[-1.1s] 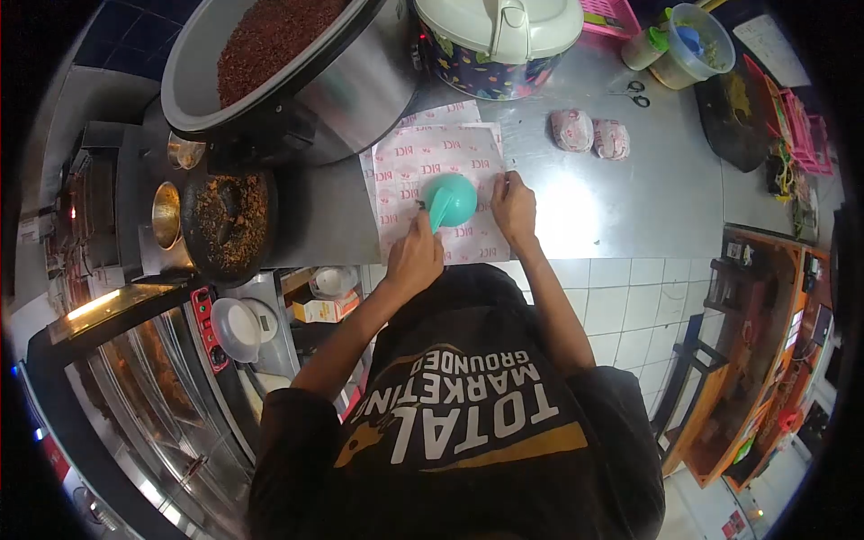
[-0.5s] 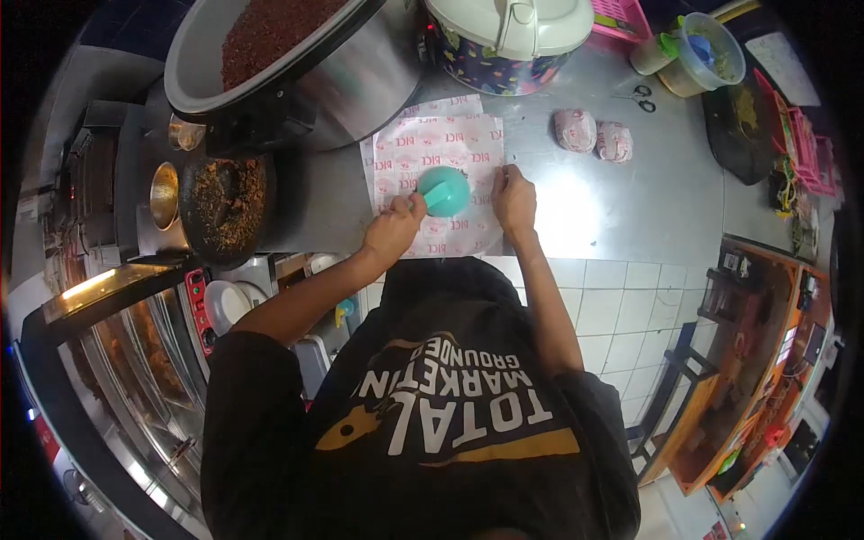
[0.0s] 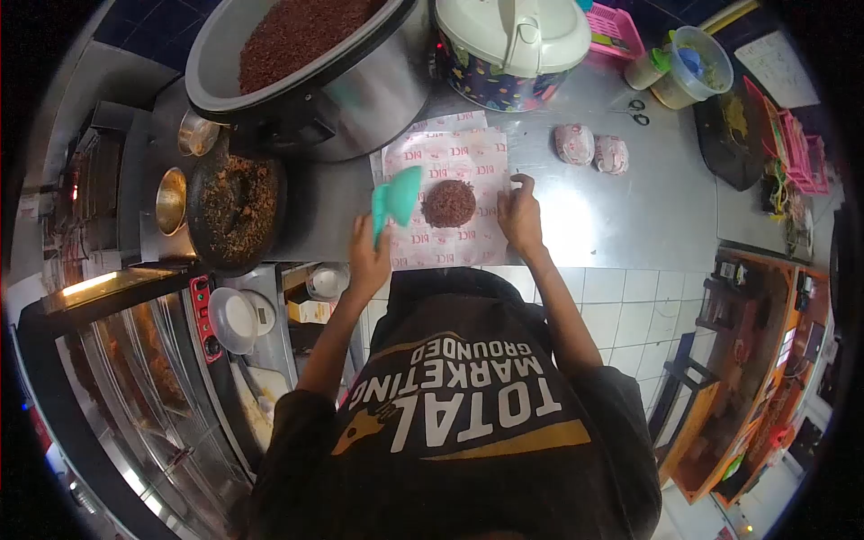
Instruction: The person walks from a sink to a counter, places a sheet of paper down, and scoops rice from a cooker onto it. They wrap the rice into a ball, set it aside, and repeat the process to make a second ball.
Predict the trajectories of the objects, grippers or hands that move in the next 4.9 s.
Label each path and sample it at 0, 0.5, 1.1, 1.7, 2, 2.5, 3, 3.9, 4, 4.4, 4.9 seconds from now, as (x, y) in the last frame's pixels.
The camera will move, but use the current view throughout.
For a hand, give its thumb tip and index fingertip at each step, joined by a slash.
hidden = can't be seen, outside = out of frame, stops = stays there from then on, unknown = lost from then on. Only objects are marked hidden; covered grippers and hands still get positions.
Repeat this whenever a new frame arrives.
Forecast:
teal plastic scoop: (397, 200) (330, 203) (317, 205) stops
left hand: (383, 228)/(378, 213) (325, 228)/(323, 235) (412, 264)/(406, 246) (386, 248)/(397, 238) (390, 234)/(396, 227) (393, 206)/(389, 202) (449, 233)/(455, 209) (443, 233)/(446, 217) (440, 236)/(442, 219) (424, 206)/(422, 202) (422, 203)/(421, 197)
right hand: (503, 195)/(515, 181) (508, 242)/(494, 227) (507, 245)/(499, 230) (516, 248)/(511, 237) (495, 232)/(494, 228) (502, 203)/(510, 215) (473, 148)/(487, 132) (485, 235)/(483, 227) (484, 236)/(483, 228) (484, 216)/(486, 208) (483, 208)/(483, 203)

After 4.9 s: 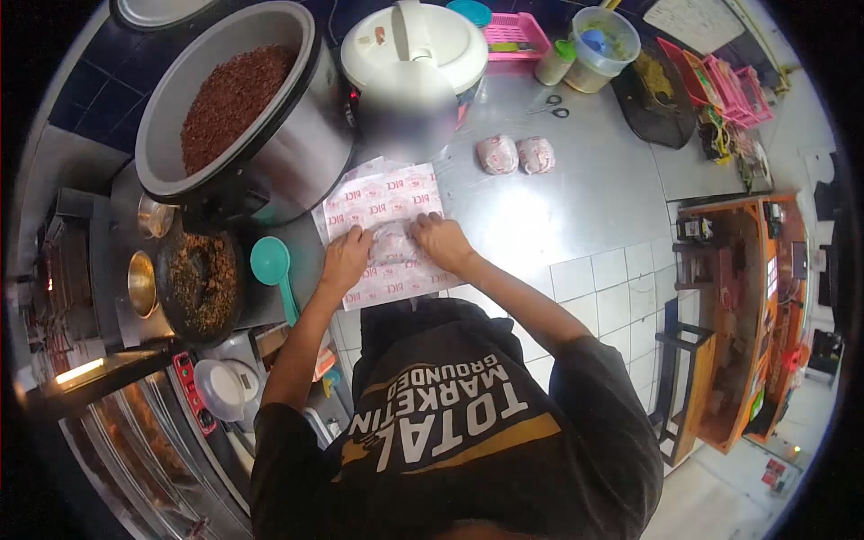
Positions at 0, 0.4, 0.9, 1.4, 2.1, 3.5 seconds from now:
printed paper rice wrapper: (391, 242) (394, 242) (394, 243) (393, 242) (388, 244) (453, 179)
printed paper sheet: (385, 208) (385, 208) (385, 208) (385, 208) (385, 208) (388, 226)
left hand: (366, 246)/(364, 240) (365, 263)/(366, 258) (364, 250)/(363, 251) (371, 247)/(370, 232) (382, 267)/(384, 249) (387, 241)/(369, 238)
right hand: (423, 238)/(422, 233) (425, 251)/(425, 244) (426, 250)/(427, 242) (416, 234)/(420, 225) (404, 221)/(396, 223) (454, 164)/(461, 155)

